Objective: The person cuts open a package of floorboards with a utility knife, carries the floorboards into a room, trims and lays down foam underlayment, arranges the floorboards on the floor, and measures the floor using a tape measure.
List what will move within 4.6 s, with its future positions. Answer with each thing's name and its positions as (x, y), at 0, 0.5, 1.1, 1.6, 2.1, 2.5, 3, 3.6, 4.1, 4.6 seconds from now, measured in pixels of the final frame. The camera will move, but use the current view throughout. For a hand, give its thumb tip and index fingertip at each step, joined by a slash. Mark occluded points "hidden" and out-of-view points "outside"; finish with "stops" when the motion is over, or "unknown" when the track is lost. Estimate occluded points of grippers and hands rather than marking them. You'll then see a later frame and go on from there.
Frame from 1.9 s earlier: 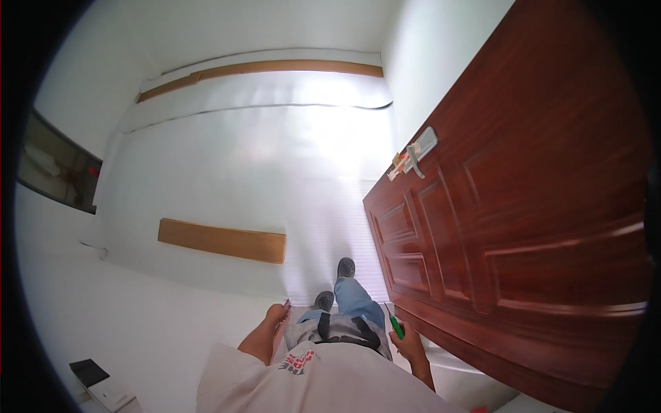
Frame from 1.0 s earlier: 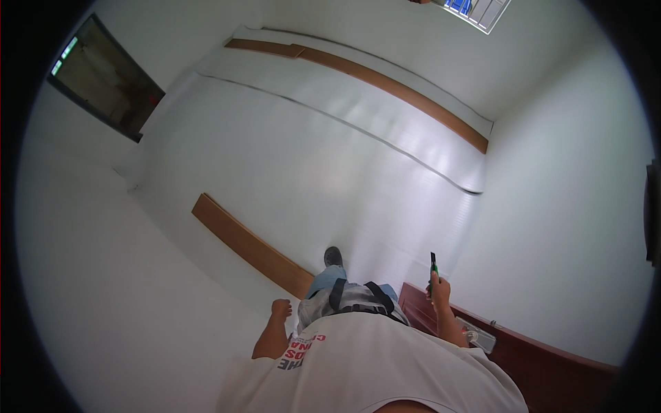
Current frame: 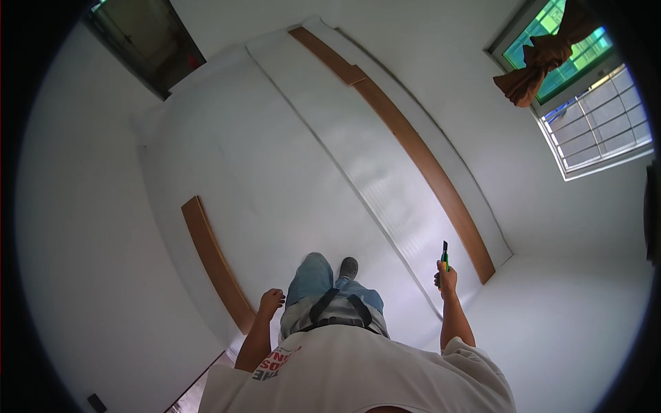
green utility knife: (444, 259) (419, 207) (412, 121) (367, 107) (327, 154) (319, 148) (319, 142) (346, 135) (334, 123) (327, 124)
white foam underlayment sheet: (284, 191) (284, 191) (284, 191) (284, 191) (284, 191) (302, 205) (309, 205) (314, 199) (358, 248) (317, 202)
left hand: (281, 291)/(283, 292) (306, 258)/(311, 259) (324, 222)/(325, 224) (422, 214)/(424, 216) (394, 256)/(399, 256) (396, 252)/(396, 262) (395, 251)/(399, 255) (417, 244)/(421, 242) (425, 235)/(429, 232) (427, 248)/(430, 249)
right hand: (439, 260)/(439, 270) (418, 217)/(424, 218) (407, 122)/(411, 124) (369, 112)/(369, 114) (329, 161)/(329, 160) (317, 151)/(318, 152) (324, 144)/(323, 141) (350, 138)/(350, 136) (334, 128)/(339, 128) (332, 129)/(334, 127)

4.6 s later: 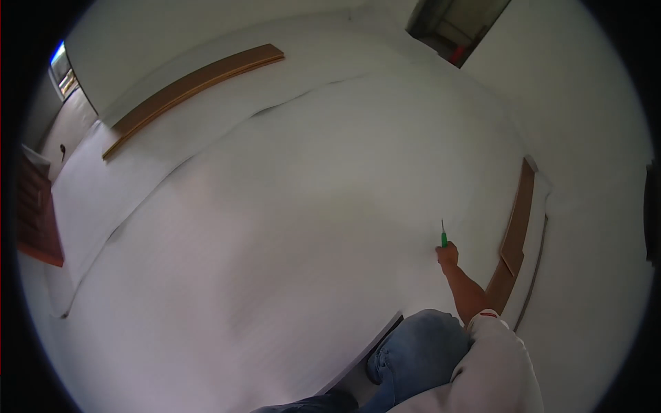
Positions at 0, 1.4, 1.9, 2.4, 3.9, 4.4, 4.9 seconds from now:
green utility knife: (444, 240) (474, 255) (472, 246) hidden (223, 201) (247, 209) (242, 195)
white foam underlayment sheet: (305, 237) (261, 259) (223, 302) (225, 296) (188, 263) stops
left hand: outside outside outside outside (213, 336)/(195, 330) (131, 213)/(124, 206) (134, 208)/(128, 199)
right hand: (437, 250)/(440, 252) (462, 260)/(462, 263) (458, 248)/(461, 253) (453, 230)/(458, 233) (226, 207)/(228, 195) (248, 214)/(249, 201) (240, 200)/(243, 189)

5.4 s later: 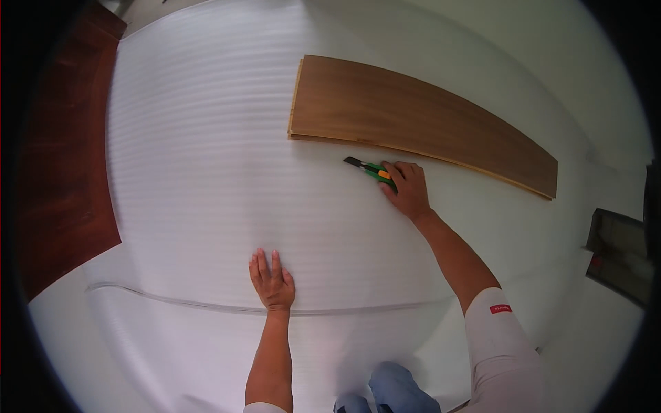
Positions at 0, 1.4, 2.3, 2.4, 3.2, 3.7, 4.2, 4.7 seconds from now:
green utility knife: (376, 171) (399, 158) (373, 175) (370, 179) (381, 167) (449, 222) (484, 291) (480, 322)
single wooden floorboard: (429, 117) (471, 129) (452, 137) (450, 135) (449, 140) (445, 143) (443, 159) (473, 227)
left hand: (281, 268)/(275, 249) (300, 115)/(278, 99) (351, 92)/(349, 72) (350, 93)/(348, 73) (353, 94)/(354, 72) (337, 104)/(333, 79) (247, 164)/(248, 175) (320, 351)/(321, 346)
right hand: (385, 182)/(388, 163) (378, 193)/(382, 173) (377, 200)/(378, 182) (375, 201)/(376, 184) (378, 204)/(380, 183) (415, 250)/(426, 237) (416, 271)/(430, 264) (465, 276)/(450, 270)

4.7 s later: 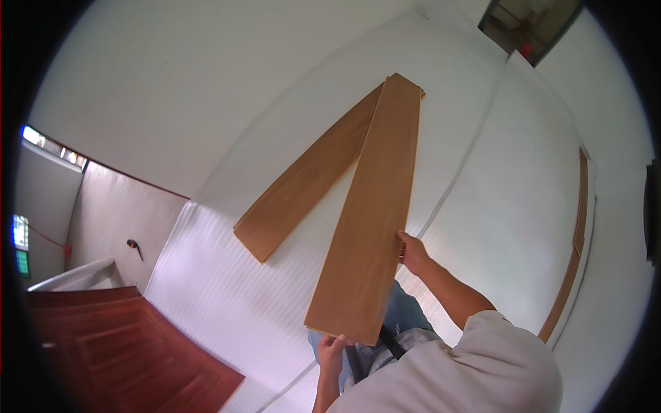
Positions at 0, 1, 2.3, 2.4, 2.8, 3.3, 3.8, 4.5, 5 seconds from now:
red-brown wooden door: (119, 356) (123, 409) (126, 319) (128, 311) (122, 313) (122, 313) (122, 313) (121, 254) (142, 231)
single wooden floorboard: (378, 201) (440, 228) (413, 243) (417, 242) (393, 253) (349, 308) (338, 329) (286, 299) (229, 279)
left hand: (343, 334)/(345, 332) outside (186, 313)/(175, 303) (199, 316)/(191, 308) (372, 311)/(377, 307) (368, 343)/(369, 325) (340, 355)/(335, 339) (304, 327)/(300, 321) (235, 301)/(234, 295)
right hand: (401, 229)/(392, 234) (498, 252)/(491, 260) (490, 274)/(491, 280) (489, 274)/(490, 280) (499, 289)/(502, 298) (481, 253)/(487, 254) (418, 229)/(420, 225) (125, 242)/(119, 247) (239, 241)/(237, 237)

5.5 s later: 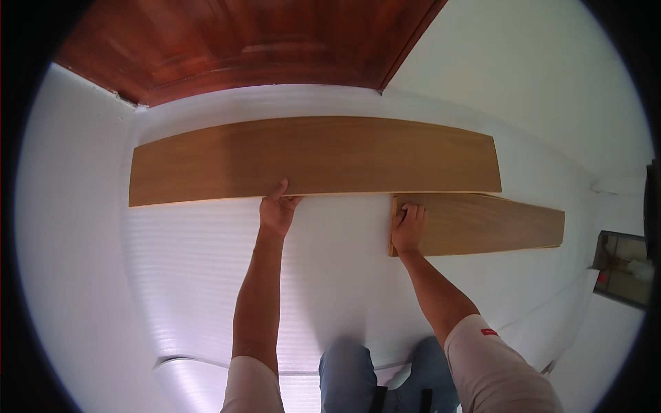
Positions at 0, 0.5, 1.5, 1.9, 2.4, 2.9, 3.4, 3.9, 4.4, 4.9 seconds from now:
single wooden floorboard: (315, 155) (296, 147) (295, 138) (292, 141) (306, 153) (316, 151) (316, 151) (301, 154) (297, 140) (297, 140)
stack of wooden floorboards: (483, 223) (469, 221) (474, 223) stops
left hand: (284, 180)/(285, 170) (254, 156)/(257, 151) (257, 144)/(258, 142) (251, 146)/(254, 150) (275, 156)/(263, 162) (343, 170)/(330, 132) (361, 141)/(352, 109) (375, 117)/(358, 97) (230, 182)/(215, 168) (142, 198)/(133, 194)
right hand: (404, 212)/(405, 208) (390, 219)/(391, 214) (400, 218)/(402, 217) (396, 221)/(400, 217) (391, 221)/(393, 216) (391, 226)/(393, 221) (390, 225)/(393, 219) (388, 229)/(390, 223) (395, 224)/(395, 220) (411, 222)/(414, 221)

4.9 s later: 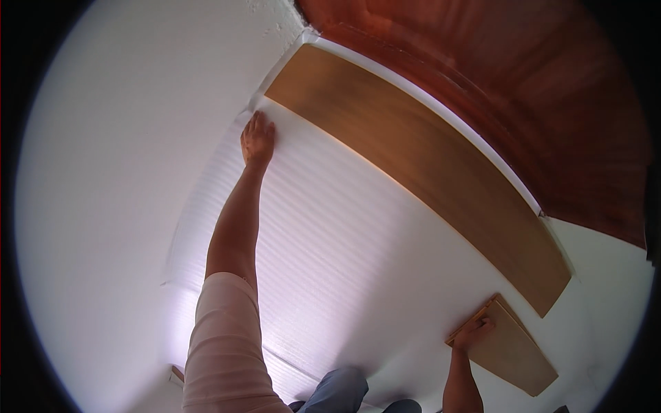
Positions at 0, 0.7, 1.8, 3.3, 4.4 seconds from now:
single wooden floorboard: (439, 160) (439, 160) (419, 161) (437, 173) (452, 194)
left hand: (271, 124)/(262, 111) (270, 136)/(264, 120) (271, 138)/(267, 120) (272, 137)/(268, 120) (323, 169)/(324, 149)
right hand: (481, 321)/(482, 320) (342, 109)/(339, 90) (315, 54)/(323, 39) (401, 148)/(403, 125) (505, 241)/(528, 236)

